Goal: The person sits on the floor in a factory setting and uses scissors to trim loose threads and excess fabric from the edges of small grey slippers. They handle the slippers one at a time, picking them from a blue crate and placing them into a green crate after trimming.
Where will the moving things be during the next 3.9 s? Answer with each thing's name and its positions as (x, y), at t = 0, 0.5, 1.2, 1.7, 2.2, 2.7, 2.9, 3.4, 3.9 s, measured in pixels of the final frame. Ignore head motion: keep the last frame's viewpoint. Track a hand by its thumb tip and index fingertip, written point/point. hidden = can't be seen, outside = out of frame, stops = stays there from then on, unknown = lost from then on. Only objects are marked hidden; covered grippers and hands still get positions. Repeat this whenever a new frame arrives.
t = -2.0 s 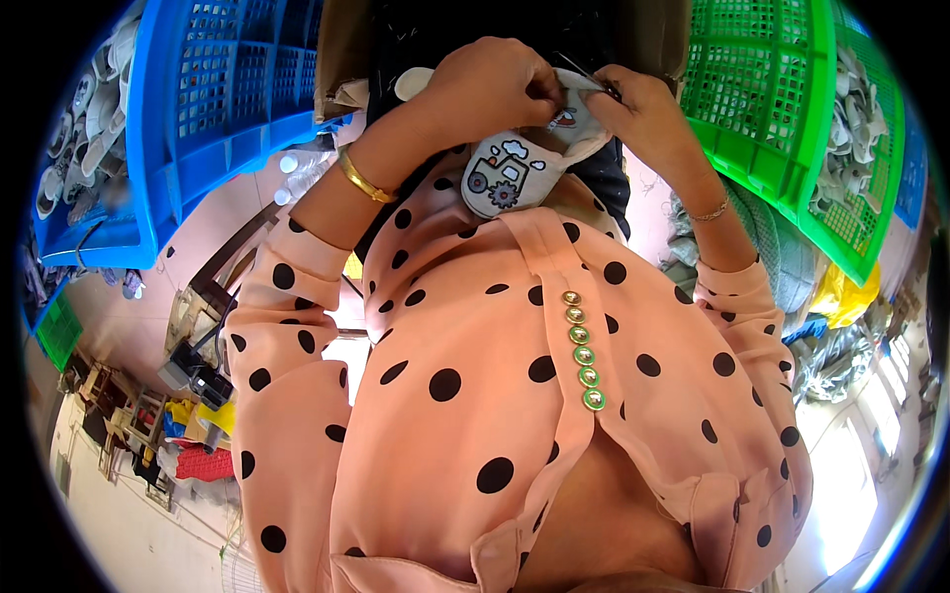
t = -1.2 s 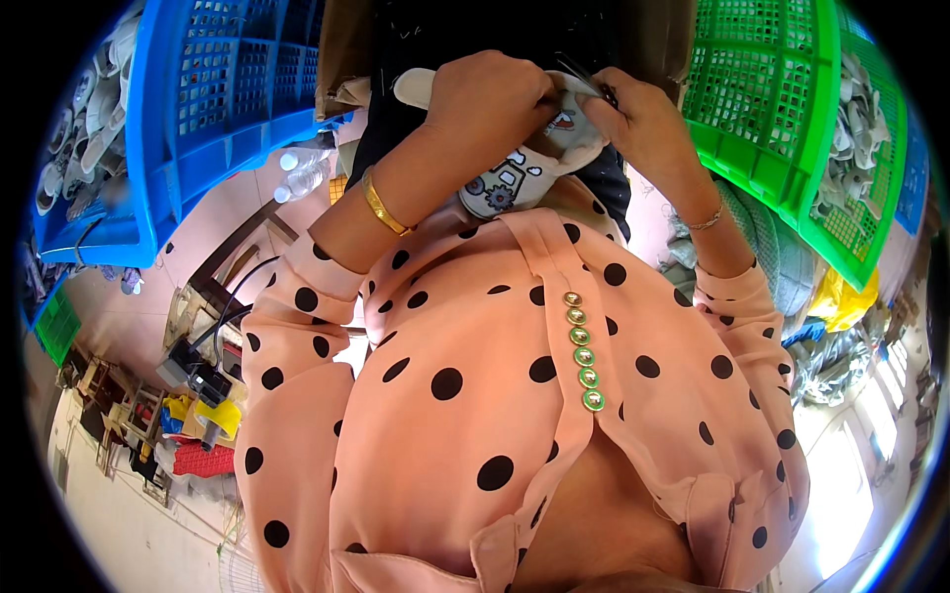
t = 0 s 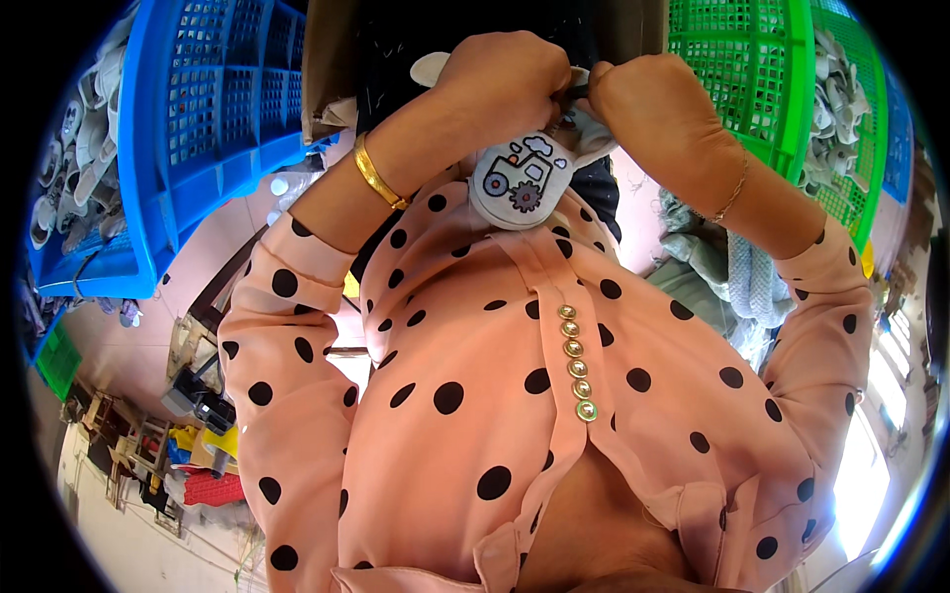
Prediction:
small grey slipper with tractor print: (531, 160) (534, 166) (543, 125) (543, 119) (542, 122) (524, 130) (620, 88) hidden hidden
small thread snip scissors: (579, 92) (575, 93) (624, 106) (587, 119) (605, 101) (597, 128) (613, 110) (652, 70) hidden
left hand: (541, 105)/(542, 100) (540, 113)/(542, 105) (472, 79)/(502, 38) (518, 171)/(539, 157) (518, 200)/(549, 172) (501, 214)/(519, 189) (528, 215)/(540, 195) (58, 307)/(52, 302) (263, 391)/(246, 419)
right hand: (624, 106)/(617, 109) (601, 102)/(610, 95) (602, 126)/(607, 121) (575, 142)/(582, 123) (592, 126)/(590, 106) (582, 136)/(584, 115) (708, 111)/(704, 88) (690, 9)/(654, 11) outside

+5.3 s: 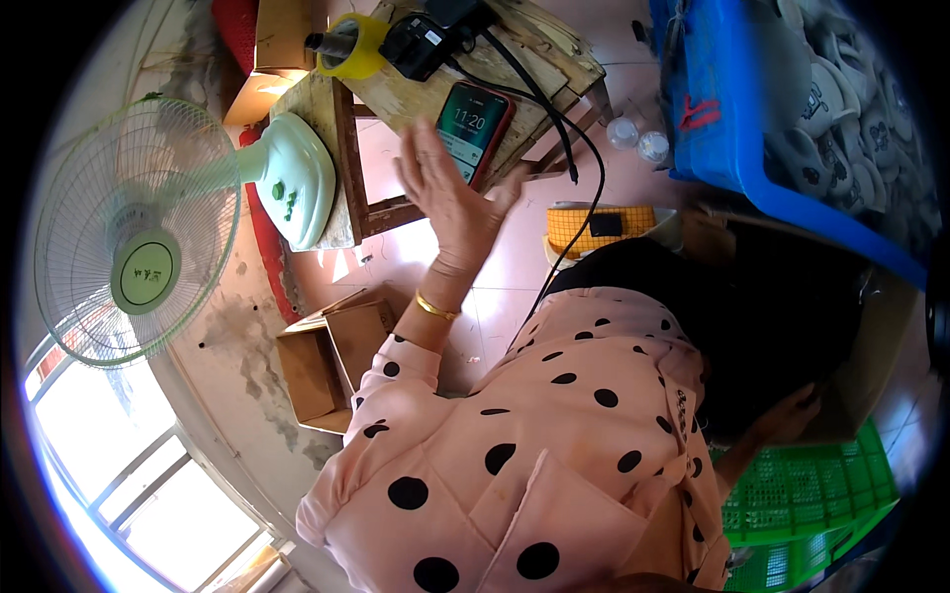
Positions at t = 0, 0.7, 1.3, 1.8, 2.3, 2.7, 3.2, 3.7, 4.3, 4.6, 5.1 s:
left hand: (529, 174)/(438, 120) (683, 290)/(669, 295) (702, 345)/(704, 336) (707, 345)/(715, 332) (710, 356)/(711, 337) (550, 211)/(543, 209) (428, 181)/(426, 162) (486, 202)/(485, 187) (635, 233)/(647, 209) (843, 86)/(841, 80) (842, 120)/(831, 90)
right hand: (811, 382)/(815, 392) (812, 383)/(813, 393) (812, 385)/(816, 394) (811, 384)/(815, 393) (831, 382)/(832, 392) (826, 356)/(822, 355) (825, 365)/(824, 362) (825, 365)/(824, 362) (828, 368)/(827, 363) (837, 371)/(832, 381) (825, 385)/(823, 391)

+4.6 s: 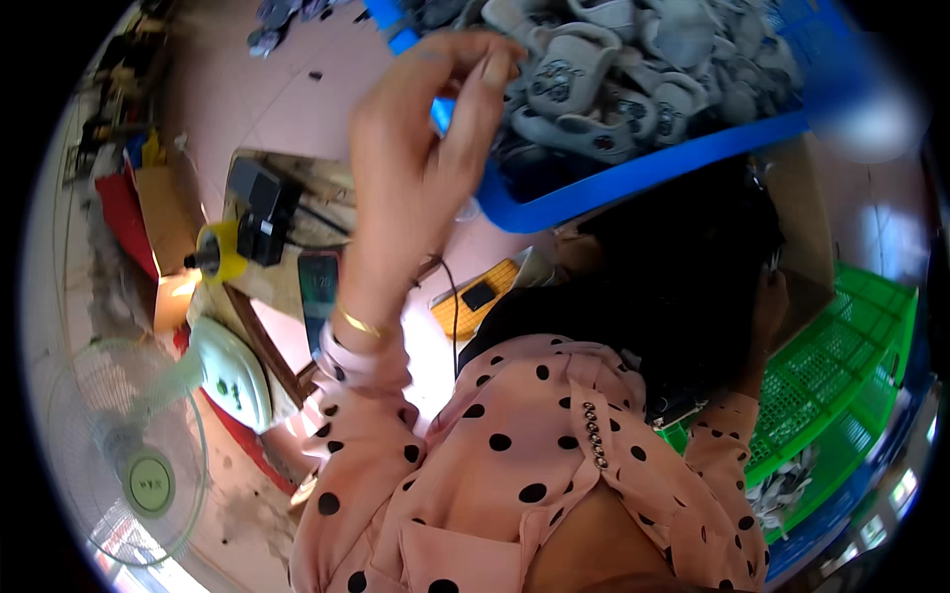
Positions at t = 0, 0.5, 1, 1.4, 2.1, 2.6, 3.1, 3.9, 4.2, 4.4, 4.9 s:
small grey slipper with tractor print: hidden hidden (723, 383) (680, 382) (659, 391) (655, 391) (660, 396) (652, 393) (653, 393) (639, 386) (647, 389)
small thread snip scissors: hidden hidden (814, 327) (742, 384) (699, 406) (684, 391) (682, 388) (692, 368) (689, 373) stops
left hand: (503, 74)/(508, 66) (612, 64)/(591, 45) (733, 402)/(753, 385) (702, 360)/(713, 345) (662, 412)/(686, 396) (675, 371)/(679, 367) (685, 369)/(687, 366) (652, 379)/(672, 382) (676, 376)/(668, 381) (686, 360)/(677, 372) (657, 380)/(673, 364)
right hand: (765, 265)/(768, 275) (759, 286)/(763, 291) (825, 336)/(809, 307) (724, 398)/(724, 374) (687, 396)/(676, 430) (681, 396)/(664, 404) (675, 389)/(679, 399) (677, 369)/(681, 357) (675, 370)/(680, 360) stops

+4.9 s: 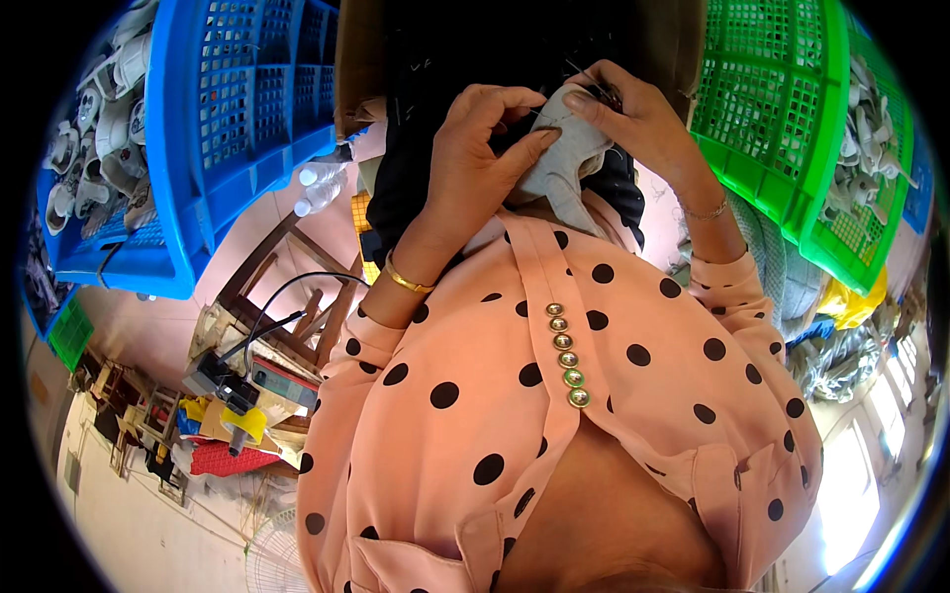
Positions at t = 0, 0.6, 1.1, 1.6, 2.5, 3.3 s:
small thread snip scissors: (600, 89) (601, 91) (597, 89) (600, 81) (564, 92) (583, 86)
left hand: (551, 137)/(541, 103) (539, 125)/(537, 120) (549, 125)/(540, 114) (549, 125)/(542, 114) (535, 125)/(525, 119) (551, 116)/(553, 101)

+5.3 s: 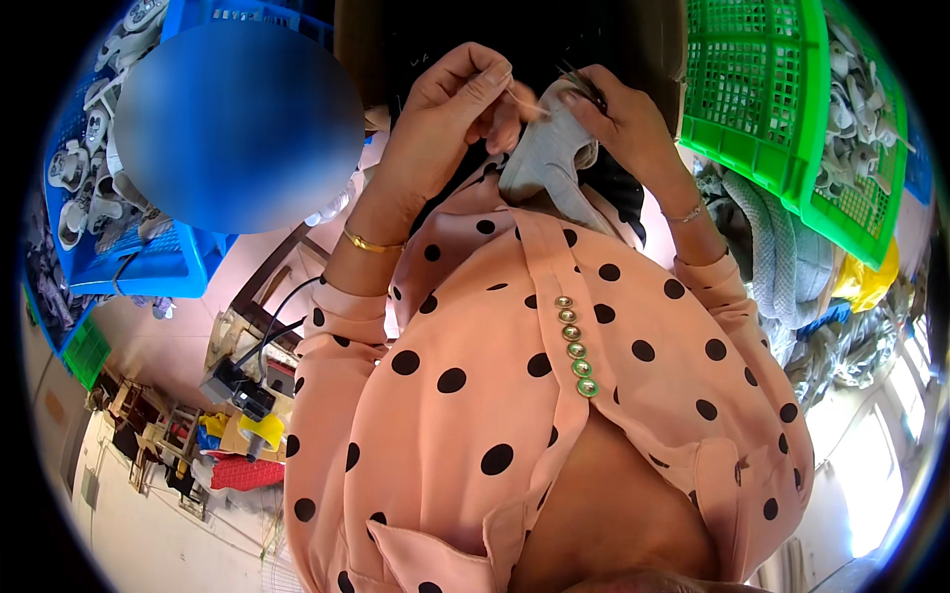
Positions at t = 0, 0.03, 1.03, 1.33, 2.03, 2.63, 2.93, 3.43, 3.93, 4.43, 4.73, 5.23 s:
small grey slipper with tractor print: (549, 151) (549, 151) (564, 149) (553, 143) (578, 149) (564, 162) (566, 147) (572, 160) (563, 131) (561, 136) (565, 147) (552, 139)
small thread snip scissors: (585, 87) (585, 88) (588, 105) (589, 78) (648, 177) (648, 27) (659, 70) (648, 69) (645, 77) (628, 78) (622, 72) (620, 75)
left hand: (518, 87)/(525, 79) (519, 89)/(526, 80) (549, 103)/(538, 137) (468, 88)/(459, 46) (558, 167)/(593, 145) (556, 101)/(560, 93) (548, 94)/(552, 85) (559, 112)/(561, 104) (545, 100)/(547, 80) (539, 98)/(538, 76) (546, 105)/(548, 87) (528, 92)/(529, 78)
right hand: (562, 100)/(578, 85) (563, 101)/(579, 86) (581, 123)/(616, 96) (574, 101)/(610, 89) (619, 196)/(612, 185) (619, 41)/(629, 30) (618, 92)/(674, 70) (620, 84)/(683, 74) (632, 105)/(685, 83) (620, 103)/(683, 94) (589, 105)/(653, 89) (613, 103)/(680, 88)

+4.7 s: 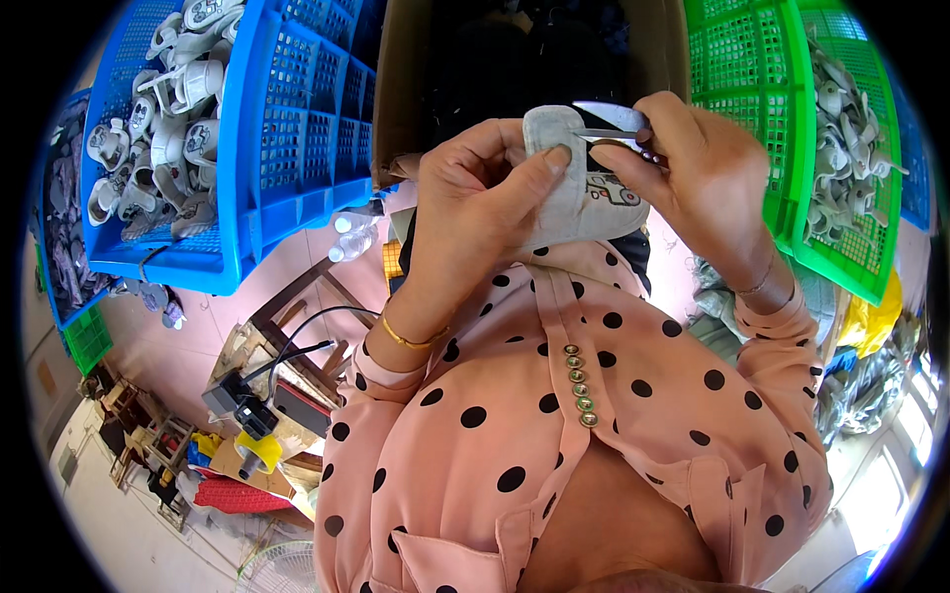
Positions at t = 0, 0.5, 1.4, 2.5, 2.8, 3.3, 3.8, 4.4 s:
small grey slipper with tractor print: (576, 193) (565, 185) (560, 179) (552, 179) (554, 187) (538, 234) (536, 257) (534, 261)
small thread snip scissors: (623, 129) (622, 131) (625, 133) (616, 141) (607, 127) (578, 164) (580, 184) (581, 205)
left hand: (561, 156)/(564, 142) (547, 144)/(548, 133) (545, 145)/(543, 133) (535, 133)/(535, 136) (531, 123)/(526, 147) (526, 153)/(519, 182) (517, 191)/(520, 206) (516, 192)/(518, 209)
right hand: (596, 157)/(649, 142) (616, 156)/(670, 140) (612, 158)/(661, 137) (610, 168)/(664, 148) (583, 164)/(619, 149) (576, 172)/(577, 203) (630, 146)/(642, 163) (575, 230)/(626, 214)

